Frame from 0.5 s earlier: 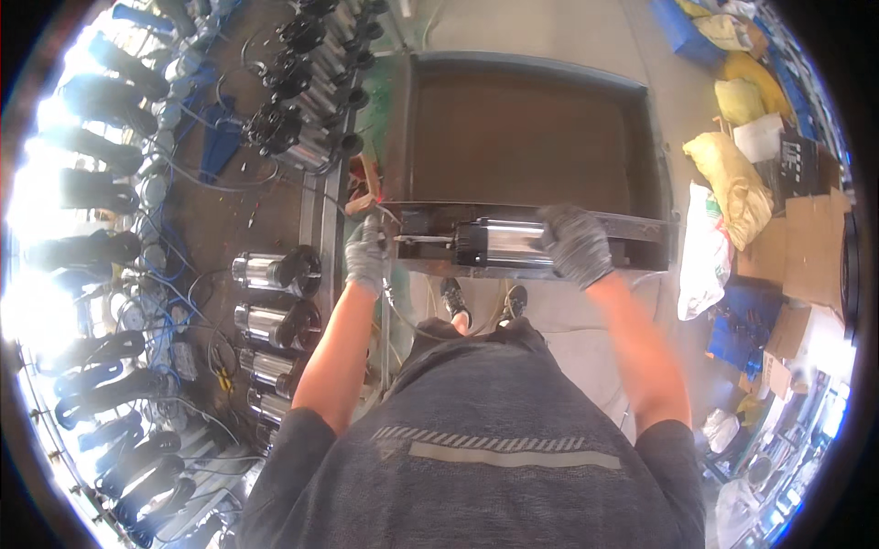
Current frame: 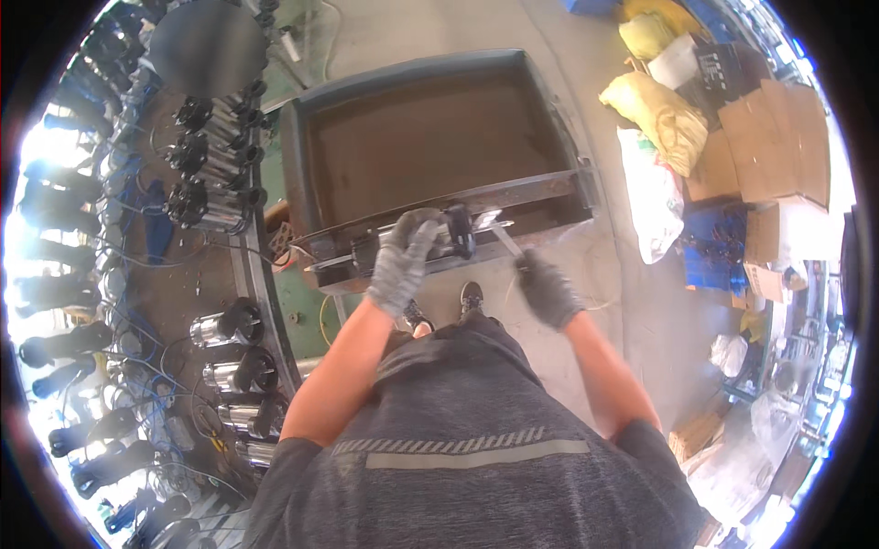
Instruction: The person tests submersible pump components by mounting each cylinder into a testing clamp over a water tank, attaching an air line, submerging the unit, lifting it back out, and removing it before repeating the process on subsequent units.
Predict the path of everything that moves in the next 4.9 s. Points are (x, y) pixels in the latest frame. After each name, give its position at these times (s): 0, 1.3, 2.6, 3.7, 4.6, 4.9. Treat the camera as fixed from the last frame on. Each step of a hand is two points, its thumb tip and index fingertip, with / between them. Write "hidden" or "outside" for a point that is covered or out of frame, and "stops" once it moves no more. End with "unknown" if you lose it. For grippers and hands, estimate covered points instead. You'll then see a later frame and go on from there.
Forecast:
steel pump cylinder with black end caps: (413, 240) (413, 240) (421, 165) stops
thin dark air hose: (291, 248) (266, 256) (287, 239) stops
left hand: (424, 221)/(433, 217) (306, 264)/(315, 247) (339, 199)/(338, 210) (330, 203)/(325, 215) stops
right hand: (521, 278)/(521, 264) (452, 222)/(453, 208) (451, 149)/(449, 138) (539, 147)/(552, 149) stops

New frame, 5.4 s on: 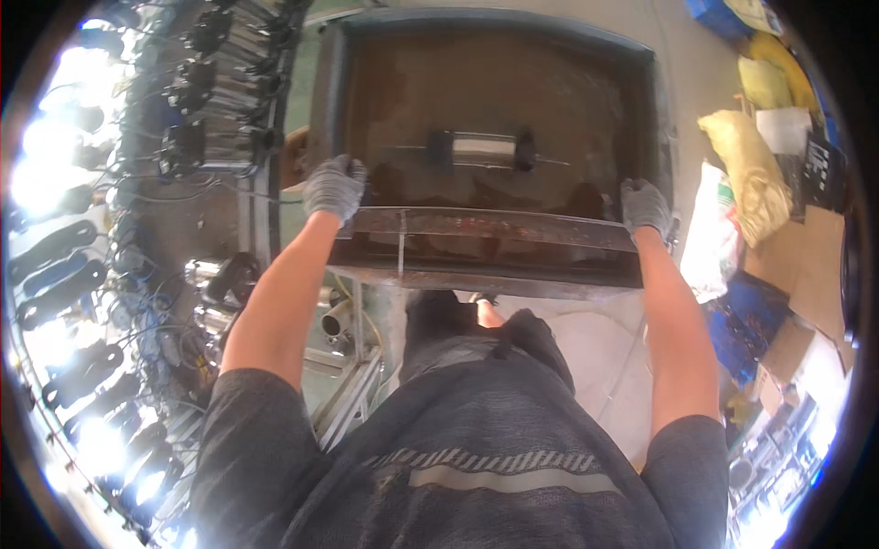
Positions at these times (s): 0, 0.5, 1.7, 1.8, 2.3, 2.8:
left hand: (357, 161)/(347, 163) (552, 377)/(467, 353) (558, 519)/(514, 484) (556, 516)/(515, 480) (541, 511)/(497, 477) (390, 238)/(365, 227)

